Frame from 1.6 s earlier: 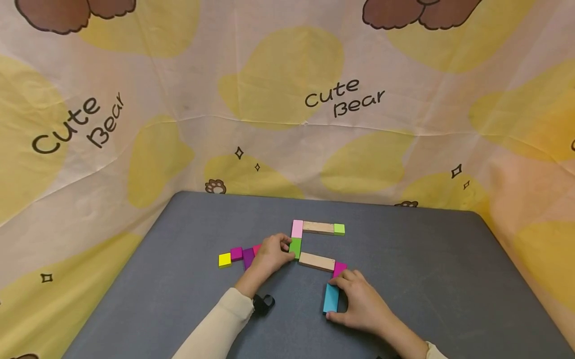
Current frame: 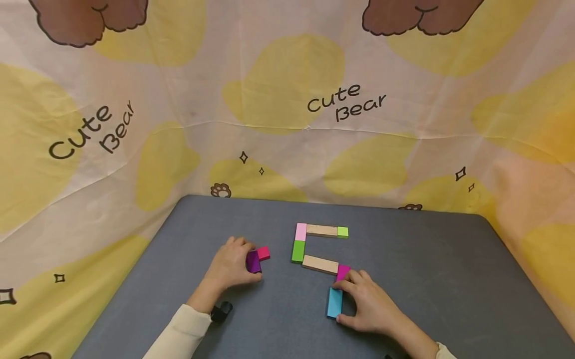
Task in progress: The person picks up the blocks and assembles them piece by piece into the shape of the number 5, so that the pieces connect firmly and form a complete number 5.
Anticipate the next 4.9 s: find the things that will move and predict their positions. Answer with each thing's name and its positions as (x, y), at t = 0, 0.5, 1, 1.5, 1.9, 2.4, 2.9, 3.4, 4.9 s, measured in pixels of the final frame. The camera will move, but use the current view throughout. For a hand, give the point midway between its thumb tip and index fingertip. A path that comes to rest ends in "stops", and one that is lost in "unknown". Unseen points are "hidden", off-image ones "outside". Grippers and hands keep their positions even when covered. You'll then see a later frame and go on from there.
purple rectangular block: (253, 261) (253, 262) (255, 265) (266, 274) (285, 285) (303, 296) (310, 300) (309, 301) (312, 311)
left hand: (254, 264) (250, 265) (250, 267) (262, 276) (284, 288) (301, 299) (307, 304) (306, 300) (307, 314)

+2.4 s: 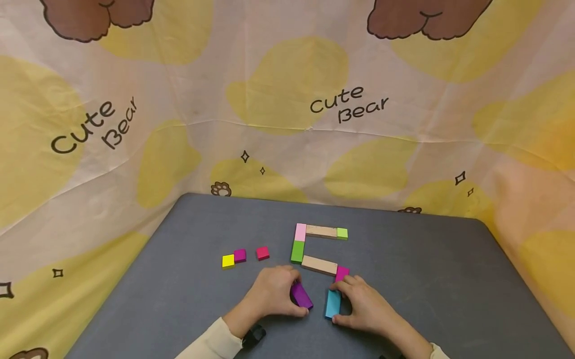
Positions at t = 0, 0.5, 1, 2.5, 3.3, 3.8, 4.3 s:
purple rectangular block: (302, 296) (309, 300) (308, 301) (311, 311) stops
left hand: (300, 300) (306, 304) (305, 300) (306, 314) stops

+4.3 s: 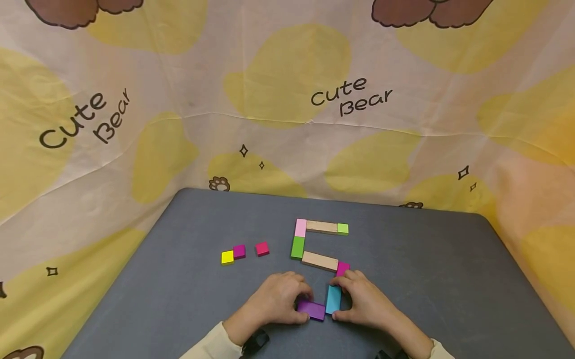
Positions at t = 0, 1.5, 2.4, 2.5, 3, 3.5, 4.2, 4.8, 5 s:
small pinkish-red square block: (262, 248) (262, 249) (265, 252) (268, 255) (276, 273) (284, 287) (292, 297) stops
left hand: (306, 309) (260, 250) (261, 255) (263, 257) (274, 274) (281, 287) (289, 299) stops

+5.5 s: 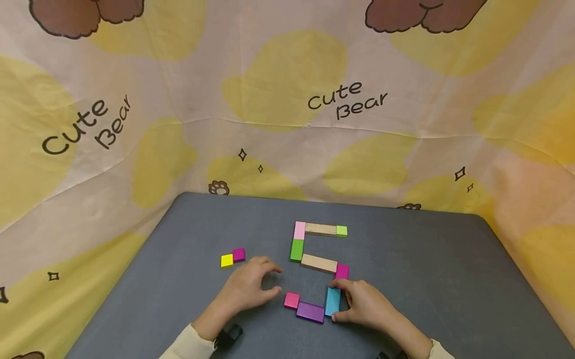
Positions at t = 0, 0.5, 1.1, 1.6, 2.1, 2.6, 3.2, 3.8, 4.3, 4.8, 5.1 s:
small magenta square block: (239, 255) (239, 255) (239, 255) (239, 254) (245, 253) (260, 270) (276, 286) (280, 292) stops
left hand: (277, 281) (251, 262) (238, 253) (237, 255) (244, 254) (259, 271) (277, 289) (280, 294) (281, 293) (282, 292) (282, 288)

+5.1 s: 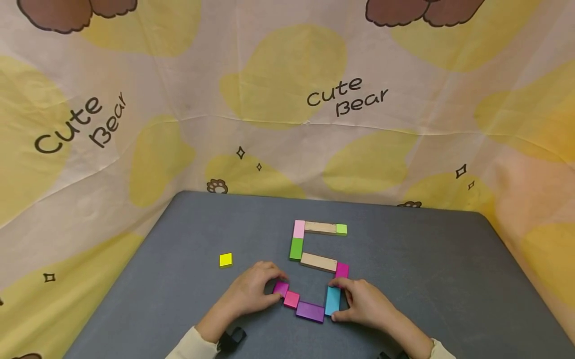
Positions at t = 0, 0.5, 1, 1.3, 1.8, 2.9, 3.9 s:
small yellow square block: (226, 260) (226, 260) (226, 260) (227, 259) (226, 260) (265, 266) (276, 275)
left hand: (281, 288) (258, 268) (230, 259) (226, 259) (224, 261) (261, 268) (274, 277)

